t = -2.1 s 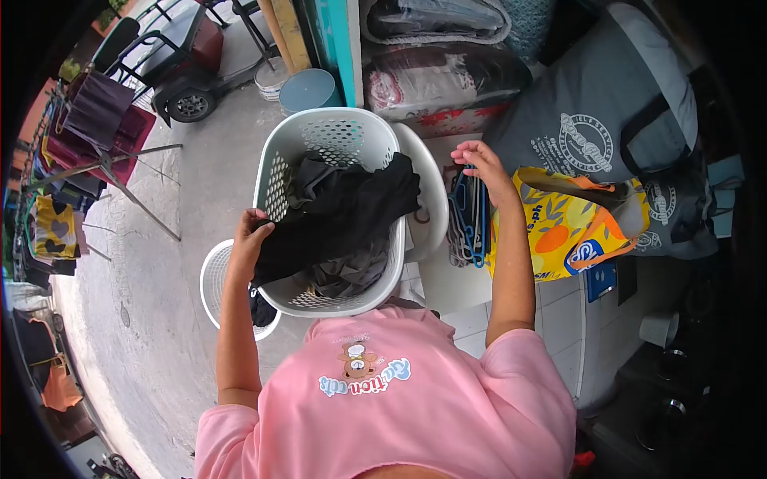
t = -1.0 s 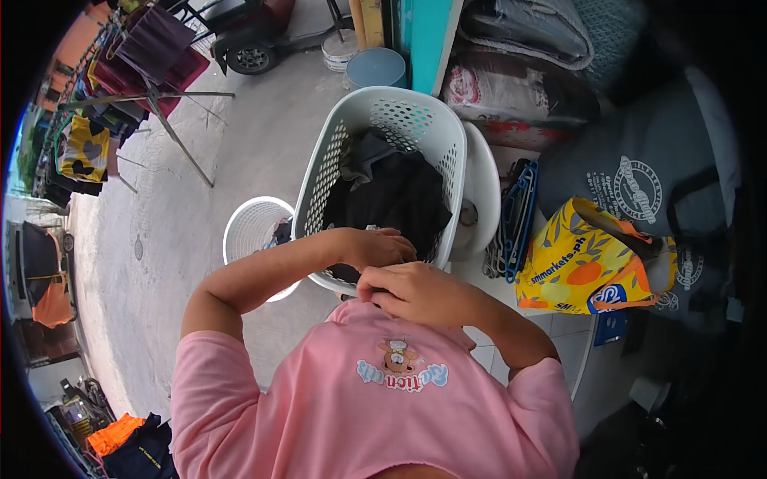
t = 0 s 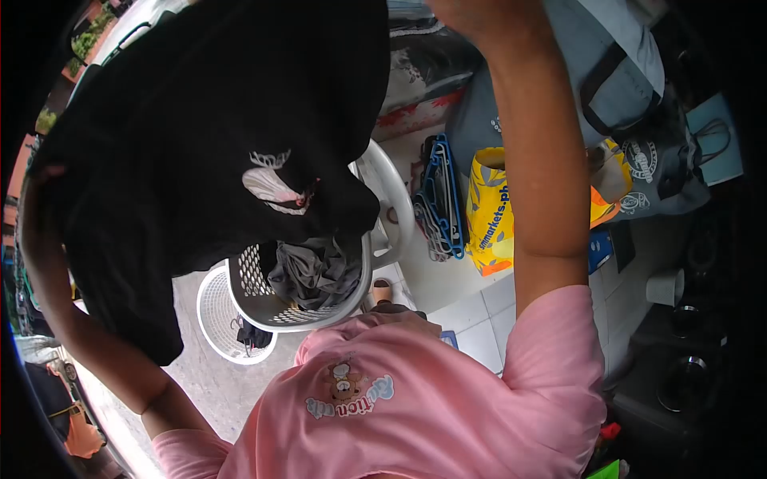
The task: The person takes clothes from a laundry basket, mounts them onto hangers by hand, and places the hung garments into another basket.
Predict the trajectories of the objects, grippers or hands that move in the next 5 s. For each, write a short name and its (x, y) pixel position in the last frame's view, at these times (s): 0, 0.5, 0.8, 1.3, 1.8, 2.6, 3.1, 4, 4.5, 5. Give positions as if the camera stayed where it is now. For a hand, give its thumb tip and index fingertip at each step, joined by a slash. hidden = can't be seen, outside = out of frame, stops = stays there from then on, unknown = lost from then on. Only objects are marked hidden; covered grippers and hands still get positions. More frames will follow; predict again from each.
black printed T-shirt: (308, 241) (296, 254) (297, 251) (301, 247) (305, 256) (110, 246) (84, 358) (163, 340) (183, 319) (213, 323)
blue plastic hanger: (446, 198) (441, 182) (439, 177) (420, 155) (314, 230) (112, 237) (38, 242) (121, 309) (152, 307) (207, 317)

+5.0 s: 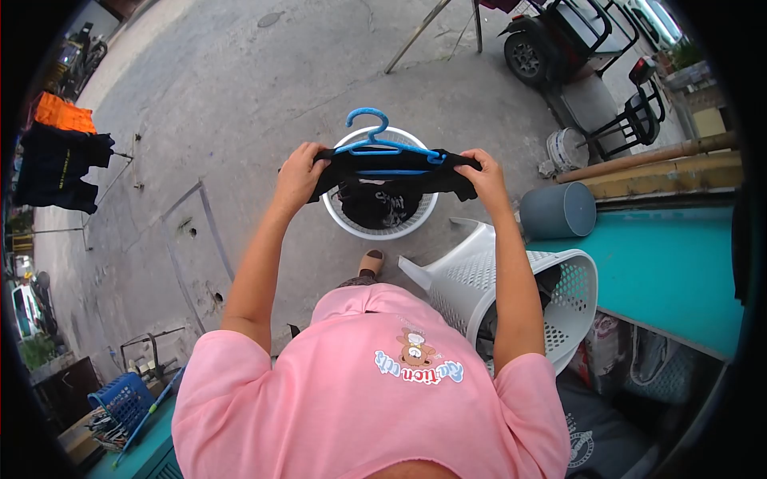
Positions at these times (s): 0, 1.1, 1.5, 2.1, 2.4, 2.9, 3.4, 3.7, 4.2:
black printed T-shirt: (389, 177) (387, 217) stops
blue plastic hanger: (378, 150) (363, 180) stops
dark gray tank top: hidden hidden hidden (556, 316) (556, 316) (560, 322) (595, 341) (644, 353) (630, 356)
left hand: (325, 161)/(323, 151) (397, 60)/(397, 37) (526, 195)/(543, 184) (583, 338)/(593, 338) (525, 324)/(534, 318) (533, 326)/(541, 317) (585, 310)/(607, 285) (648, 316)/(657, 303) (632, 324)/(642, 301)

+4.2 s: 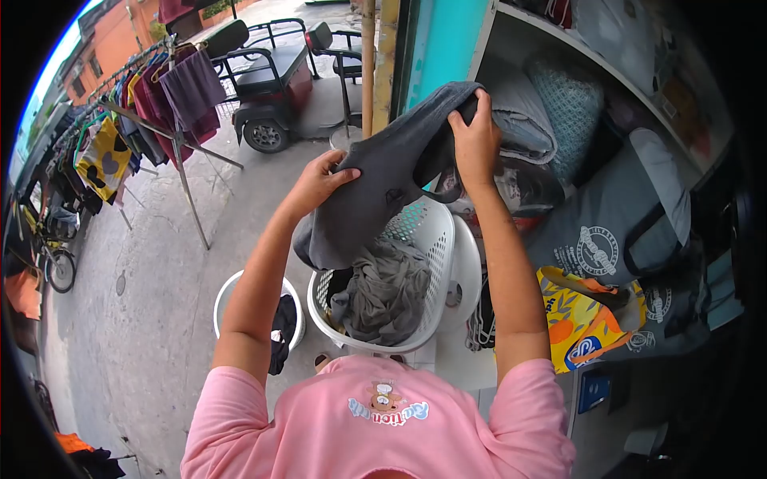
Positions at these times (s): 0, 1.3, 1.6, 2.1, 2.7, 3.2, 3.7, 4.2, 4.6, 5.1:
dark gray tank top: (383, 180) (398, 281) (393, 277) (388, 277) (378, 253) (190, 215) (183, 328) (194, 305) (202, 307) (182, 248)
white plastic hanger: hidden hidden (506, 274) (437, 286) (402, 205) (267, 83) (137, 241) (168, 288) (179, 269) (142, 203)
left hand: (359, 171)/(355, 152) (385, 248)/(380, 242) (381, 240)/(370, 232) (382, 233)/(371, 221) (343, 207)/(339, 196) (90, 163)/(87, 149) (93, 305)/(91, 303) (137, 332)/(132, 332) (142, 311)/(137, 310) (107, 261)/(101, 255)
right hand: (448, 114)/(470, 93) (482, 309)/(484, 308) (509, 296)/(510, 295) (487, 288)/(493, 289) (455, 243)/(460, 234) (250, 225)/(245, 224) (203, 278)/(191, 276) (178, 236)/(168, 235) (193, 243)/(188, 242) (157, 181)/(152, 176)

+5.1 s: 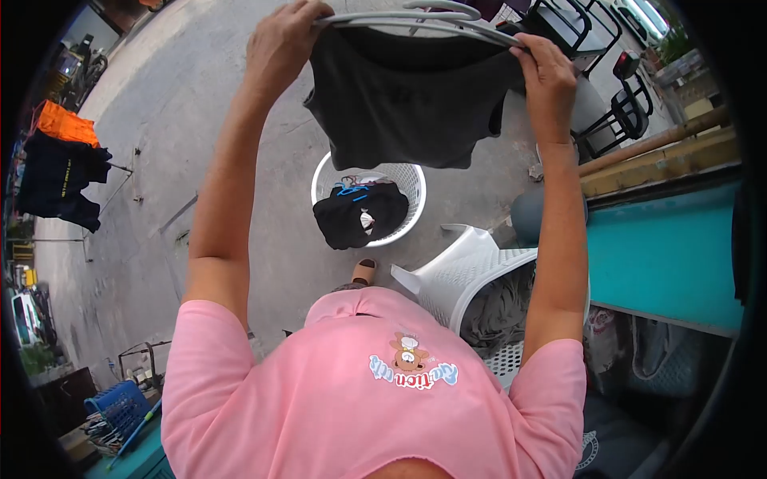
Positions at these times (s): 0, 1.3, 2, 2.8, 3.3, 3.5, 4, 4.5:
dark gray tank top: (407, 102) (390, 158) (398, 214) stops
white plastic hanger: (425, 22) (374, 182) (396, 223) stops
olive gray T-shirt: (497, 311) (497, 311) (497, 311) (497, 310) (487, 313) (484, 312) (506, 333) (507, 334)
left hand: (323, 33)/(321, 17) (360, 188)/(367, 179) (399, 244)/(408, 239) (483, 354)/(488, 346) (517, 314)/(516, 297) (512, 308)/(504, 291) (524, 321)/(523, 306) (520, 313)/(516, 308)
right hand: (515, 54)/(517, 43) (420, 187)/(418, 180) (554, 331)/(553, 324) (538, 399)/(539, 395) (505, 400)/(511, 399) (504, 388)/(512, 391) (524, 404)/(525, 406) (515, 404)/(523, 404)

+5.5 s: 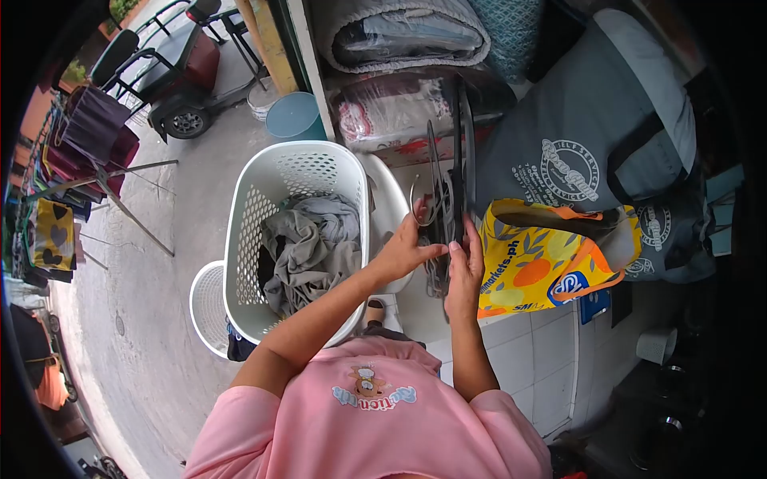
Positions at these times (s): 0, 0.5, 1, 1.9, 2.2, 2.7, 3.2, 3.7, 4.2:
olive gray T-shirt: (306, 257) (306, 257) (306, 257) (318, 266) (310, 271) (283, 273) (200, 241) (101, 215) hidden
gray plastic hanger: (439, 192) (317, 173) (204, 246) (357, 223) (363, 242) (334, 228) (305, 92) outside hidden
black hanger with metal hook: (463, 162) (416, 139) (323, 185) (328, 178) stops
left hand: (434, 244)/(423, 202) (325, 241)/(329, 227) (199, 265)/(206, 256) (282, 237)/(282, 231) (268, 225)/(274, 215) (247, 239)/(257, 205) (119, 189)/(111, 169) unknown
right hand: (455, 243)/(465, 218) (411, 228)/(418, 199) (340, 189)/(337, 175) (359, 250)/(353, 244) (372, 271)/(374, 268) (314, 254)/(316, 245) (247, 139)/(228, 122) (87, 189)/(69, 153) unknown

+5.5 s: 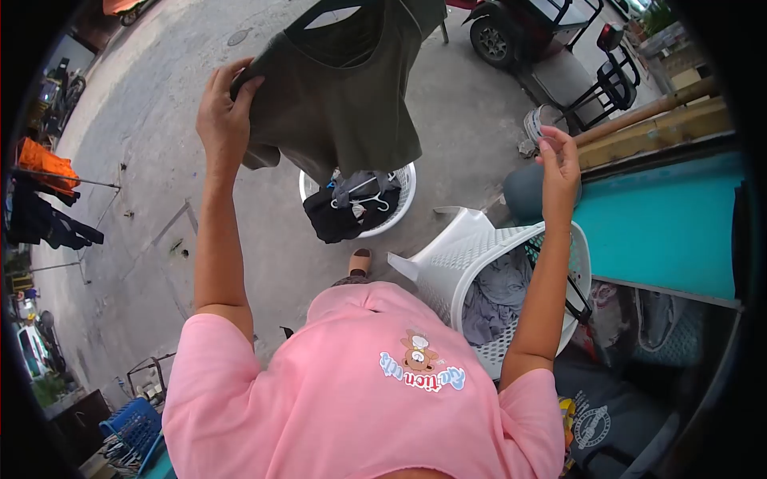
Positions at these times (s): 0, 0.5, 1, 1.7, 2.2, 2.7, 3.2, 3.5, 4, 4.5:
olive gray T-shirt: (336, 102) (353, 151) (370, 181) stops
gray plastic hanger: (342, 18) (348, 112) (359, 168) hidden hidden hidden hidden hidden hidden hidden
light heather-gray garment: (503, 285) (503, 285) (503, 285) (502, 278) (589, 304) (583, 311) (563, 287) (567, 305) (532, 301) (540, 302)
left hand: (258, 77)/(252, 61) (313, 156)/(309, 146) (314, 200)/(300, 185) (484, 226)/(493, 216) (585, 289)/(582, 280) (609, 321)/(609, 299) (615, 259)/(613, 257) (614, 265)/(619, 252) (520, 285)/(515, 291) (501, 305)/(509, 280)
right hand: (543, 142)/(544, 130) (531, 218)/(528, 210) (552, 272)/(550, 264) (508, 285)/(515, 281) (639, 355)/(654, 356) (623, 329)/(650, 339) (594, 344)/(609, 337) (618, 342)/(615, 329) (605, 325)/(588, 302) (623, 356)/(607, 316)

